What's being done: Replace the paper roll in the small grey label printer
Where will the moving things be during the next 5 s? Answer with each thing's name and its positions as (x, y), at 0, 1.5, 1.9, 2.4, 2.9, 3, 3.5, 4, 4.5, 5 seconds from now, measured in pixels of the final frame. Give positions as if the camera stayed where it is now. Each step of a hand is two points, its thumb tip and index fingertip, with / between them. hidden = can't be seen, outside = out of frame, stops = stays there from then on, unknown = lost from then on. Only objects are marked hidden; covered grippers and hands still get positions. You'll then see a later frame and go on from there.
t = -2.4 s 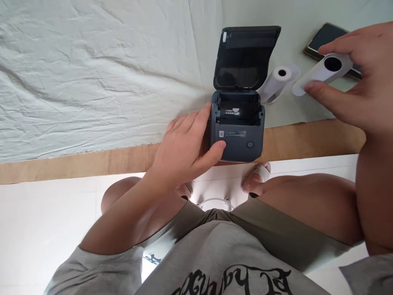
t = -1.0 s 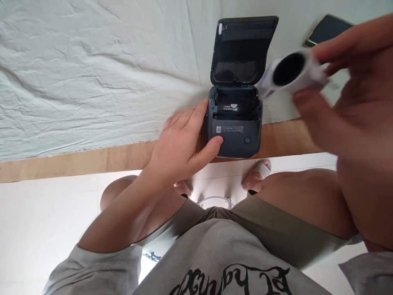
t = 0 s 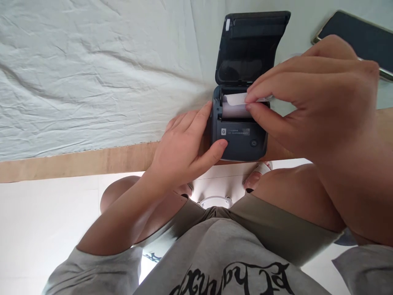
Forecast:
thin white paper roll with wide black core: (238, 107) (241, 118) (240, 118) hidden hidden hidden hidden hidden hidden hidden
left hand: (223, 139)/(215, 105) (231, 129)/(222, 90) (231, 128)/(220, 90) (234, 127)/(218, 92) (226, 105)/(225, 101) (227, 105)/(225, 100) (230, 107)/(227, 96) (228, 108)/(227, 95) (223, 131)/(223, 103) (234, 164)/(215, 105)
right hand: (253, 96)/(246, 106) (316, 62)/(267, 59) (270, 90)/(280, 31) (268, 102)/(263, 92) (246, 110)/(280, 139) (244, 111)/(280, 139) (243, 120)/(289, 136) (244, 119)/(279, 140) (251, 120)/(277, 141) (264, 119)/(276, 141)

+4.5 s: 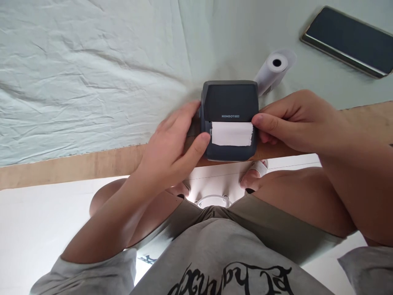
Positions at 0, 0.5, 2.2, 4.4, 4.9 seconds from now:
thin white paper roll with wide black core: hidden hidden (230, 116) hidden (335, 48)
left hand: (212, 132)/(213, 103) (226, 164)/(206, 105) (213, 140)/(209, 112) (204, 123)/(207, 109) (204, 123)/(205, 108)
right hand: (239, 120)/(268, 140) (251, 118)/(268, 140) (240, 85)/(251, 81) unknown

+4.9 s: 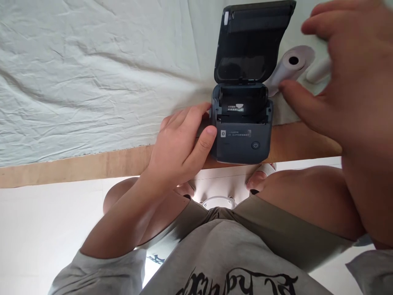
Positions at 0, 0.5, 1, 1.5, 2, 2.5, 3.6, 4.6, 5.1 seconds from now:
thick white paper roll with narrow core: (286, 70) (295, 81) (291, 89) (293, 84) (290, 88) (289, 78) (237, 100) (245, 113) (243, 120)
left hand: (217, 125)/(215, 108) (215, 126)/(213, 109) (218, 127)/(214, 109) (219, 126)/(217, 111) (218, 124)/(218, 112) (221, 124)/(216, 109) (217, 124)/(215, 111) (232, 128)/(230, 82) (232, 146)/(229, 82)
right hand: (275, 92)/(280, 39) (269, 90)/(283, 70) (269, 103)/(273, 71) (279, 101)/(274, 70) (276, 105)/(282, 64) (280, 96)/(274, 79) (244, 100)/(239, 104) (266, 121)/(259, 126) unknown

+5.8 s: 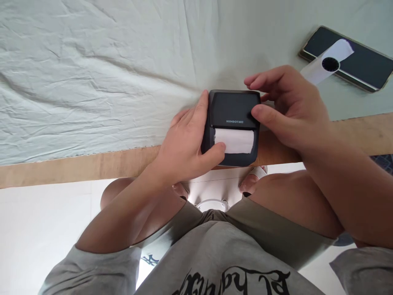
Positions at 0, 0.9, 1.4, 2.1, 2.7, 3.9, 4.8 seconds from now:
left hand: (225, 143)/(220, 97) (217, 113)/(221, 100) (216, 115)/(220, 100) (213, 116)/(217, 101) (212, 115)/(218, 98) (228, 164)/(213, 111) (227, 168)/(212, 111)
right hand: (246, 109)/(245, 93) (244, 116)/(241, 97) (248, 111)/(252, 110) (245, 117)/(262, 119) (258, 102)/(264, 114) (259, 91)/(261, 112) (260, 120)/(267, 110)

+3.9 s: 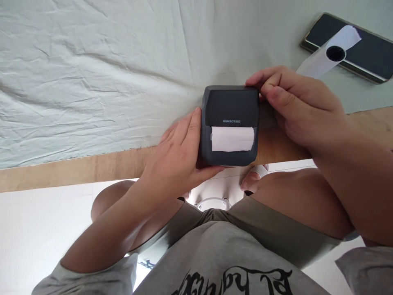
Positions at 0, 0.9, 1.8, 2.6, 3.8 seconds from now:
thick white paper roll with narrow core: hidden hidden hidden (235, 118) (338, 42)
left hand: (227, 163)/(210, 108) (227, 167)/(209, 108) (228, 167)/(212, 112) (220, 150)/(204, 110) (211, 154)/(209, 112)
right hand: (258, 84)/(261, 107) (260, 116)/(267, 106) (252, 121)/(244, 82) (272, 64)/(266, 44) (294, 43)/(299, 53)

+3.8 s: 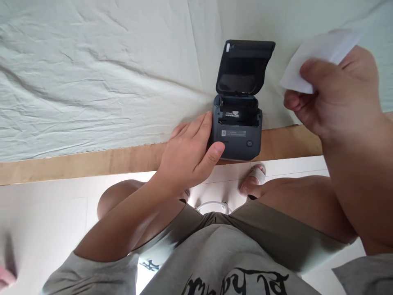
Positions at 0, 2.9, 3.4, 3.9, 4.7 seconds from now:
thin white paper roll with wide black core: hidden hidden hidden (273, 87) (233, 105)
thick white paper roll with narrow core: (319, 63) (270, 86) stops
left hand: (226, 143)/(217, 114) (236, 131)/(229, 100) (236, 128)/(224, 101) (237, 132)/(228, 100) (228, 125)/(228, 102)

